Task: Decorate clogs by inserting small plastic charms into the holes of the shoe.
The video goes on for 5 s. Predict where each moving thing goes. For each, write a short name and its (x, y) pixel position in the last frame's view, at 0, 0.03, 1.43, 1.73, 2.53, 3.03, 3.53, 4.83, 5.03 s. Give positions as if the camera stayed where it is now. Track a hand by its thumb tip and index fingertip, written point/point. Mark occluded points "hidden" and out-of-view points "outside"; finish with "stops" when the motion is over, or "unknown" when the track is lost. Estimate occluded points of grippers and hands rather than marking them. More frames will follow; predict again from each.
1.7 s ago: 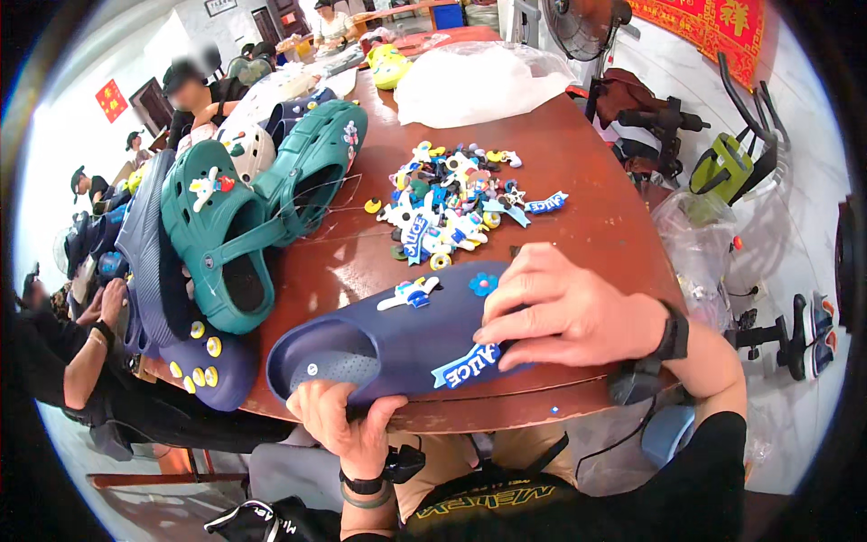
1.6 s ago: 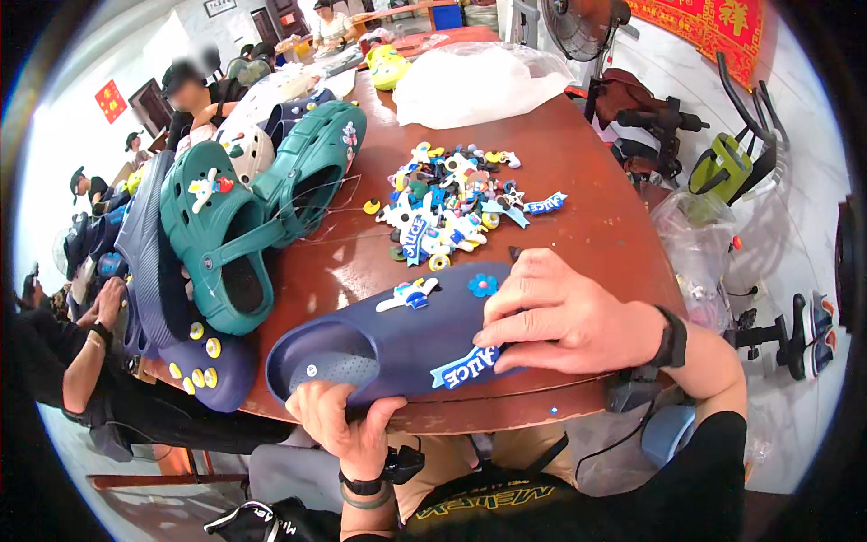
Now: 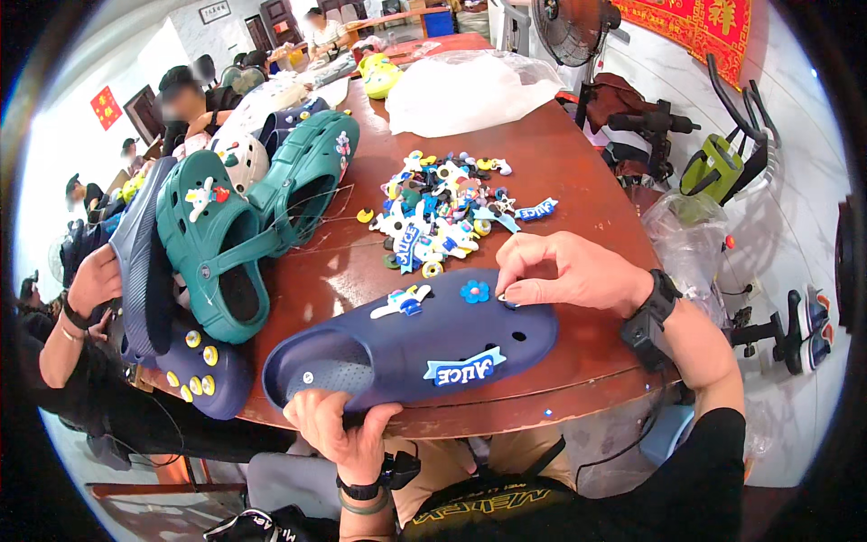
round yellow charm: hidden hidden hidden (490, 222) (523, 325) (525, 334) (529, 328) (525, 302) (528, 308)
left hand: (406, 403)/(347, 399) (406, 403)/(348, 398) (410, 402)/(351, 400) (410, 402)/(350, 400) (408, 398)/(351, 397) (409, 399)/(352, 399) (411, 398)/(354, 392) (415, 373)/(370, 376) (412, 382)/(369, 382)
right hand: (512, 308)/(505, 300) (511, 309)/(505, 300) (491, 252)/(486, 226) (494, 242)/(504, 226) (530, 334)/(527, 316) (549, 342)/(537, 333) (563, 336)/(535, 325) (534, 311)/(537, 304) (534, 316)/(535, 309)

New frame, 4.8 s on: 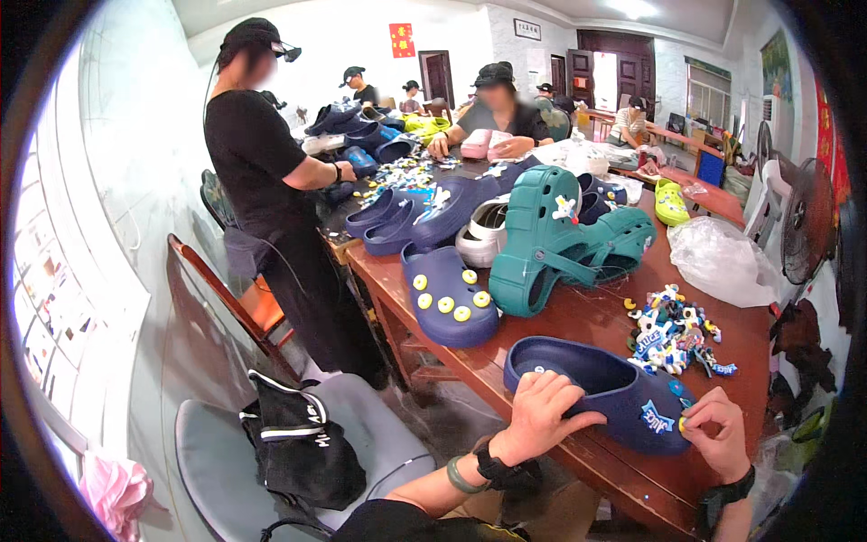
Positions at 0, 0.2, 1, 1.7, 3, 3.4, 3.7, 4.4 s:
navy clog with Alice charm: (603, 390) (600, 390) (614, 394) (636, 148) (602, 196) stops
navy clog with N charm: (447, 210) (447, 210) (447, 210) (447, 210) (453, 199) (440, 130) (661, 426) (671, 404)
white cartoon figure charm: (438, 198) (438, 198) (438, 198) (438, 198) (430, 192) (509, 263) (613, 367) (709, 364)
left hand: (598, 420)/(578, 399) (591, 423)/(575, 402) (577, 423)/(570, 403) (642, 172)/(626, 148) (443, 223)/(416, 211) (399, 186)/(412, 173) (534, 436)/(600, 361) (618, 482)/(640, 370)
right hand: (682, 434)/(689, 429) (681, 436)/(686, 431) (708, 396)/(693, 385) (642, 464)/(661, 399) (661, 449)/(665, 419) (665, 444)/(667, 419) (737, 395)/(680, 397) (679, 426)/(712, 366)

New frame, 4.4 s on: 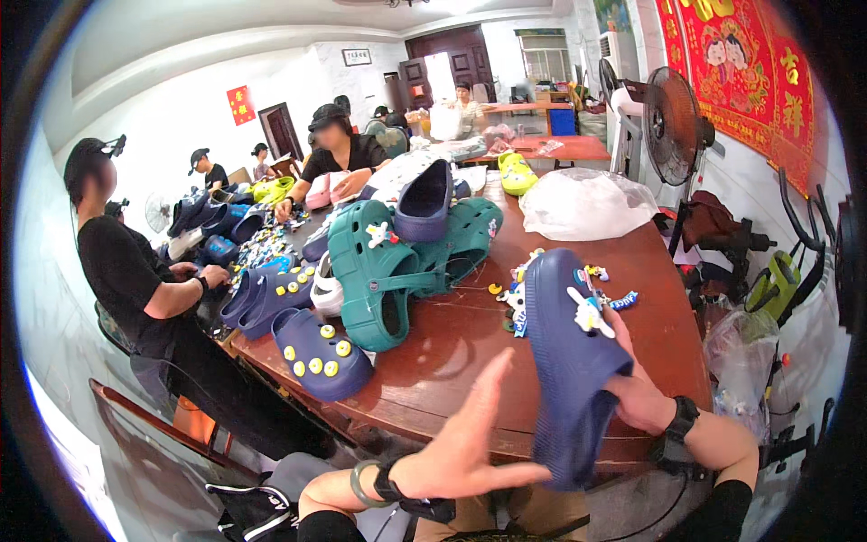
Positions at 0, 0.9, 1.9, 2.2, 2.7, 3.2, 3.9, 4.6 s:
navy clog with N charm: (572, 363) (523, 391) (520, 395) (508, 382) (503, 382) (504, 382) (512, 379) (513, 385)
white cartoon figure charm: (591, 312) (550, 356) (592, 317) (593, 322) (597, 333) stops
blue flower charm: hidden (541, 414) (554, 421) (551, 396) (555, 393) (566, 365) hidden hidden
yellow square charm: hidden (522, 402) (535, 403) (530, 384) stops
white bear charm: hidden (573, 400) (586, 406) (576, 376) hidden hidden (580, 390) (580, 390)
left hand: (541, 463)/(506, 356) (484, 405)/(474, 385) (531, 418)/(489, 424) (527, 397)/(491, 410) (529, 399)/(494, 414) (529, 399)/(496, 409) (527, 400)/(489, 411) (529, 407)/(492, 418)
right hand: (591, 380)/(601, 309) (580, 369)/(575, 354) (590, 321)/(586, 327) (562, 395)/(563, 335) (550, 410)/(551, 346) (556, 377)/(557, 345) (575, 363)/(575, 339) (568, 349)/(579, 353)

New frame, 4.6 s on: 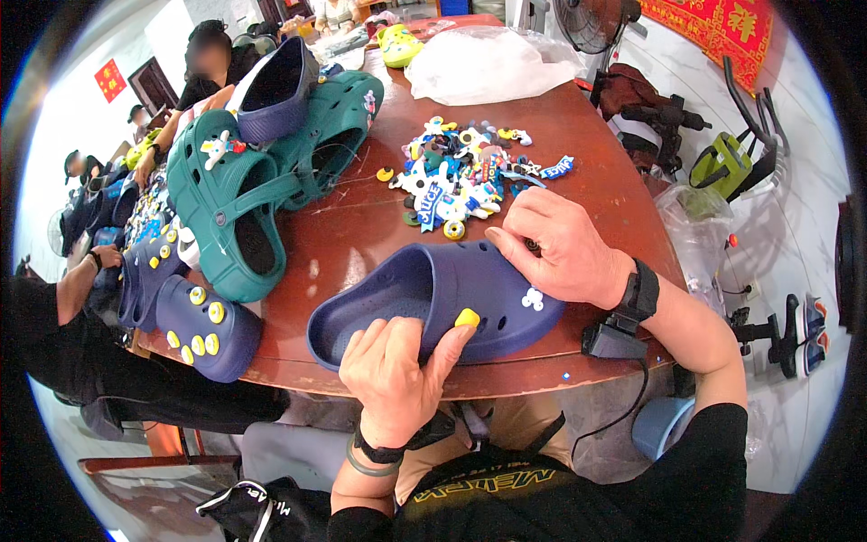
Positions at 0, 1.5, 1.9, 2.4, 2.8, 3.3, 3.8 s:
left hand: (465, 328)/(419, 355) (467, 329)/(419, 355) (466, 328)/(418, 354) (462, 325)/(413, 353) (430, 320)/(423, 342) (442, 316)/(418, 342) (442, 313)/(420, 342)
right hand: (502, 239)/(518, 242) (499, 265)/(547, 271) (499, 258)/(535, 265) (515, 196)/(530, 216) (470, 340)/(489, 300) (462, 320)/(489, 309) (468, 322)/(475, 303)

